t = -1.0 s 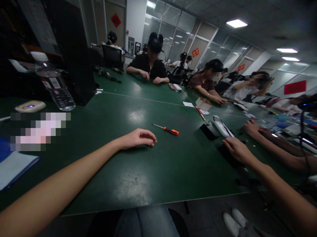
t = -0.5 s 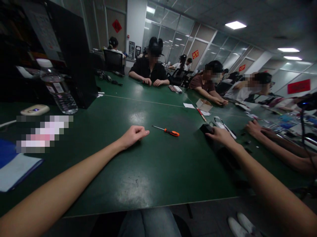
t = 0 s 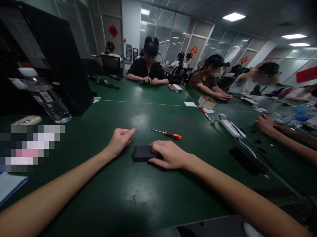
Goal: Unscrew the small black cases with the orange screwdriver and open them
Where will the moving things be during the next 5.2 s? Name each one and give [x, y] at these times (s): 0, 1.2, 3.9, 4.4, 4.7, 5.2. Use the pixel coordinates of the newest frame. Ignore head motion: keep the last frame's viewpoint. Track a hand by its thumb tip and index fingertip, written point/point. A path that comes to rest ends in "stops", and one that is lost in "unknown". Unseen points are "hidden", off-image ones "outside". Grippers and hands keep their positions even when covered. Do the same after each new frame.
left hand: [136, 130]/[123, 141] [135, 132]/[122, 143] [29, 139]/[31, 130] [27, 151]/[28, 132] [28, 145]/[29, 131] [35, 131]/[34, 132]
right hand: [149, 163]/[153, 157] [148, 168]/[143, 151] [155, 156]/[150, 143] [174, 139]/[174, 137] [173, 140]/[172, 138] [171, 141]/[171, 140]

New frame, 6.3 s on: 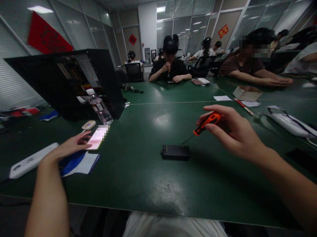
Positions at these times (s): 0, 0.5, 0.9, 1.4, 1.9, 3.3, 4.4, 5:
small black case body with green circuit board: [176, 154] [176, 154] [176, 154] [176, 154] [176, 154] [183, 154] [182, 151] [177, 150]
flat black case lid: [176, 150] [176, 150] [176, 150] [176, 150] [176, 150] [184, 151] [182, 147] [177, 146]
orange and black screwdriver: [202, 128] [208, 129] [212, 131] [195, 132] [198, 135] stops
left hand: [92, 144]/[90, 133] [94, 144]/[91, 133] [94, 141]/[91, 133] [130, 145]/[131, 134] [140, 165]/[145, 143] [186, 141]/[189, 142] [184, 142]/[184, 143] [181, 156]/[184, 145]
right hand: [206, 128]/[202, 109] [213, 128]/[209, 106] [216, 129]/[213, 107] [195, 129]/[189, 113] [196, 131]/[189, 116] [184, 133]/[181, 127] [194, 132]/[189, 135] [199, 133]/[190, 134]

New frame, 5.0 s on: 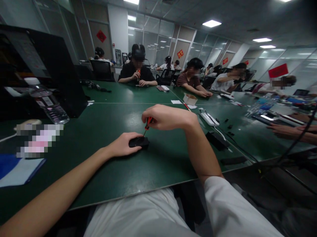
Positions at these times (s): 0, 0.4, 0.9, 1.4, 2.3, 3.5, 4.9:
orange and black screwdriver: [148, 126] [145, 130] [145, 130] [140, 131] [178, 138] [170, 138] [170, 138]
right hand: [152, 125]/[146, 126] [150, 129]/[145, 131] [149, 130]/[145, 132] [139, 135]/[132, 134] [183, 141]/[174, 139] [175, 140]/[167, 138] [173, 140]/[166, 139]

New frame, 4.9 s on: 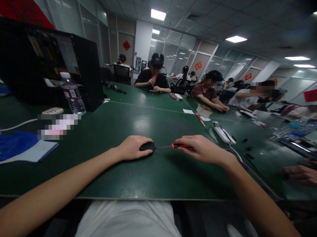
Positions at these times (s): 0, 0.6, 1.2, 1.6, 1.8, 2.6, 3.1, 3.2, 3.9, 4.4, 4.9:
small black case body with green circuit board: [148, 147] [148, 147] [148, 147] [146, 145] [145, 145] [145, 144] [145, 144] [145, 144] stops
orange and black screwdriver: [177, 145] [176, 144] [175, 142] [166, 143] [163, 145] [168, 142] [163, 137] [166, 133] [166, 140] [166, 141] [157, 141]
left hand: [152, 152]/[153, 144] [151, 152]/[153, 143] [151, 152]/[153, 143] [151, 148]/[149, 141] [151, 148]/[149, 141] [151, 148]/[148, 141] [151, 148]/[148, 140] [151, 148]/[148, 140] [150, 146]/[147, 140] [151, 147]/[149, 140] [147, 148]/[148, 140]
right hand: [179, 148]/[172, 146] [178, 147]/[171, 145] [173, 147]/[170, 145] [168, 145]/[167, 146] [164, 146]/[165, 148] [164, 143]/[167, 147] [162, 137]/[166, 137] [163, 137]/[168, 137] [164, 142]/[167, 141] [163, 144]/[167, 142] [154, 143]/[157, 143]

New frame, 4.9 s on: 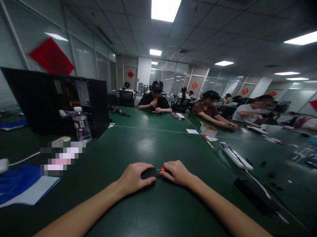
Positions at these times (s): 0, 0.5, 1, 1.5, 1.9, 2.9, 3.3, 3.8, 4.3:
small black case body with green circuit board: [149, 174] [152, 176] [151, 176] [151, 176] [153, 177] [157, 179] [157, 178] [156, 180] [156, 180]
flat black case lid: [149, 172] [152, 173] [151, 172] [152, 172] [154, 174] [157, 175] [157, 174] [156, 176] [153, 169]
orange and black screwdriver: [164, 170] [165, 167] [164, 167] [164, 168] [164, 163] [165, 162] [162, 166] [164, 168] [168, 161]
left hand: [154, 181]/[155, 169] [156, 180]/[158, 169] [150, 180]/[151, 168] [149, 180]/[149, 167] [150, 181]/[151, 167] [155, 181]/[155, 170] [153, 181]/[155, 170] [152, 181]/[153, 171] [151, 172]/[150, 167]
right hand: [161, 173]/[165, 172] [162, 171]/[165, 167] [164, 169]/[162, 167] [163, 171]/[161, 166] [166, 162]/[160, 160] [166, 162]/[161, 163] [164, 166]/[158, 166] [166, 168]/[161, 167] [168, 164]/[165, 162]

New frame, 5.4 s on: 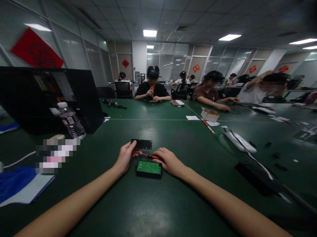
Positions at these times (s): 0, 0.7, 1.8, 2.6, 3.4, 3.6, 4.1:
small black case body with green circuit board: [149, 170] [149, 170] [145, 169] [215, 145] [218, 149] stops
flat black case lid: [142, 144] [144, 144] [147, 146] [150, 151] [172, 140] [215, 135] [222, 145]
left hand: [139, 141]/[139, 146] [141, 140]/[142, 143] [142, 142]/[144, 147] [146, 145]/[150, 151] [152, 158]/[156, 148] [153, 162]/[158, 153] [153, 163]/[159, 157]
right hand: [153, 160]/[152, 158] [158, 159]/[151, 158] [146, 182]/[139, 166] [216, 144]/[215, 139] [176, 144]/[169, 138] [212, 135]/[212, 132] [221, 145]/[221, 141]

